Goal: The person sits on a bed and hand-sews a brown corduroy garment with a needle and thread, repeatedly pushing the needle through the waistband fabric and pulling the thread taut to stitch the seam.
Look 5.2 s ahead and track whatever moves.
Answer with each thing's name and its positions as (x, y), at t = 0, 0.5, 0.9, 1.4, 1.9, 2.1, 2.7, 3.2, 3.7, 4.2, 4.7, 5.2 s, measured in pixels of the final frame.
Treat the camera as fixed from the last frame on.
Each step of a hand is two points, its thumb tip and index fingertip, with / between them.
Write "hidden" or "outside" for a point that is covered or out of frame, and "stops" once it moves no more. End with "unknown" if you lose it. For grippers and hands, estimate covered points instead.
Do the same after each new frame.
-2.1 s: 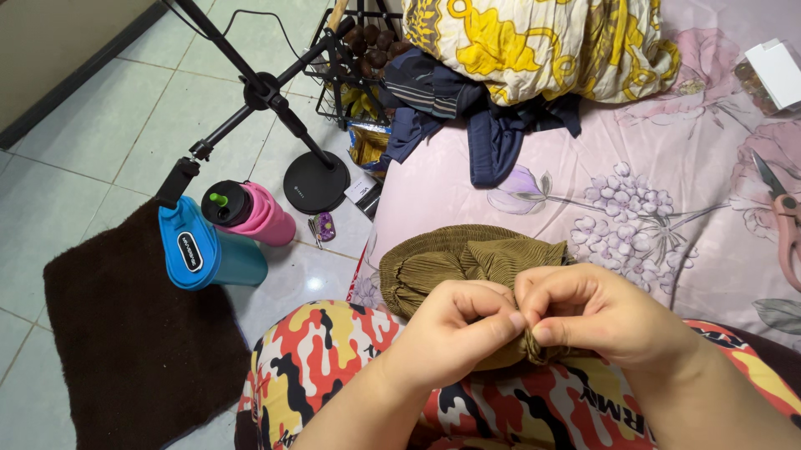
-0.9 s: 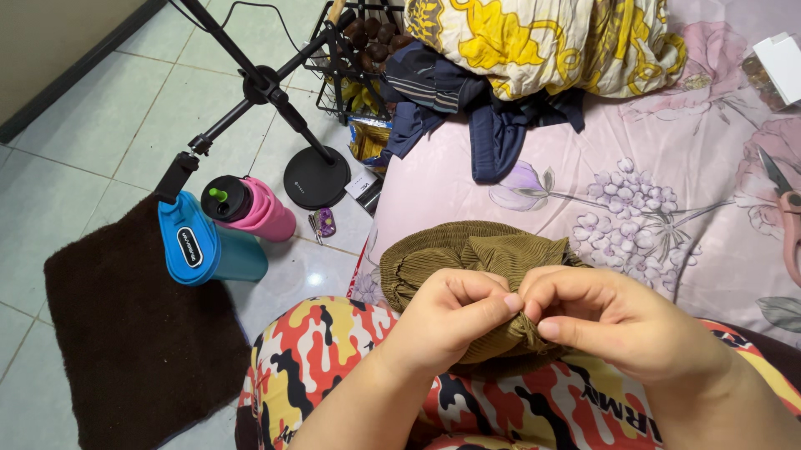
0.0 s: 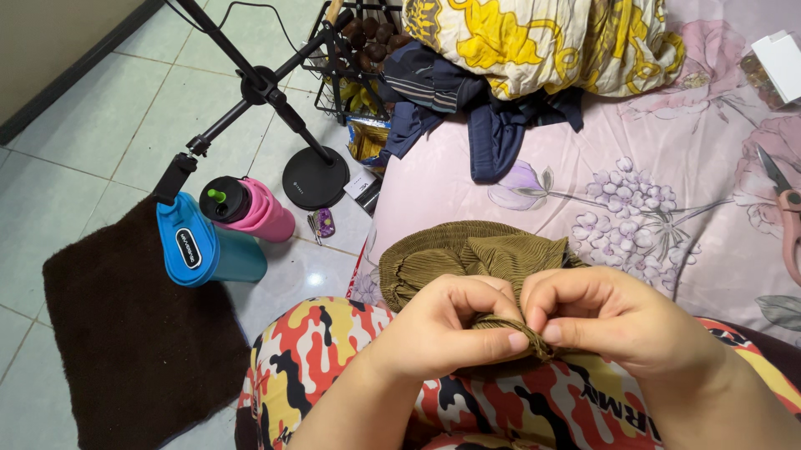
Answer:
brown corduroy garment: (486, 273) (486, 270) (492, 272) (488, 269) (489, 269) (487, 269) (489, 271) (487, 272) (488, 269) (495, 297) (505, 298) (511, 301)
sewing needle with thread: hidden hidden hidden hidden hidden hidden (536, 328) (545, 333) (531, 308) (526, 282) (536, 286) (541, 289)
left hand: (517, 345)/(514, 346) (520, 329)/(517, 331) (522, 334)/(520, 333) (523, 352)/(520, 339) (522, 354)/(522, 338) (524, 354)/(523, 339) (518, 353)/(519, 341) (524, 358)/(524, 342) (517, 337)/(515, 324) (502, 304)/(499, 300) (506, 287)/(504, 301) (477, 258)/(479, 274)
right hand: (549, 335)/(547, 339) (569, 341)/(560, 338) (548, 343)/(554, 337) (560, 347)/(571, 338) (560, 348)/(572, 335) (561, 350)/(573, 339) (581, 337)/(563, 339) (562, 322)/(557, 325) (548, 314)/(541, 315) (537, 310)/(526, 289) (549, 297)/(554, 293) unknown

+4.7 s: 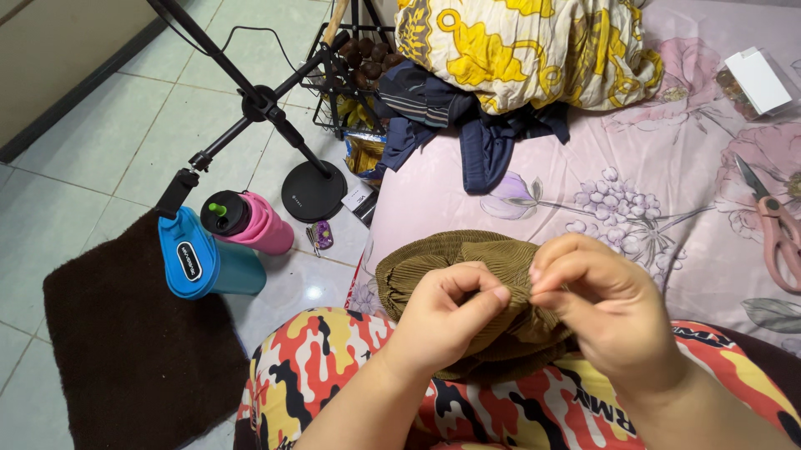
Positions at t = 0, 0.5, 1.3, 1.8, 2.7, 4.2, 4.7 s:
brown corduroy garment: (501, 302) (506, 306) (492, 306) (504, 308) (485, 307) (492, 284) (489, 280)
sewing needle with thread: (529, 290) (535, 293) (543, 298) (758, 304) (518, 319) (551, 316) (553, 325)
left hand: (501, 292)/(500, 305) (474, 264)/(476, 280) (481, 263)/(480, 280) (458, 239)/(462, 254) (470, 261)/(473, 276) (506, 309)/(512, 306) (503, 314)/(506, 317)

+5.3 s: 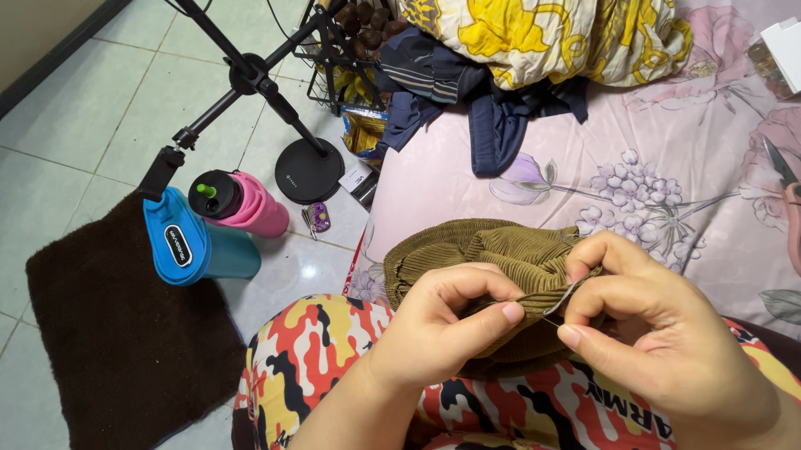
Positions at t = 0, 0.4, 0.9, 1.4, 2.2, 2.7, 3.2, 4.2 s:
brown corduroy garment: (498, 273) (499, 272) (499, 269) (503, 285) (485, 285) (490, 279) stops
sewing needle with thread: (552, 323) (551, 321) (547, 316) (589, 342) (612, 328) (540, 310) (551, 306) (558, 290)
left hand: (515, 313)/(519, 316) (515, 315)/(519, 318) (522, 322)/(514, 311) (517, 374)/(529, 356) (492, 331)/(496, 317) (513, 342)/(525, 328) (509, 338)/(522, 324) (507, 328)/(521, 312)
right hand: (569, 339)/(577, 344) (567, 334)/(577, 342) (561, 331)/(571, 335) (566, 351)/(578, 335) (629, 309)/(617, 317) (551, 330)/(551, 304) (573, 319)/(568, 292) (577, 290)/(574, 286)

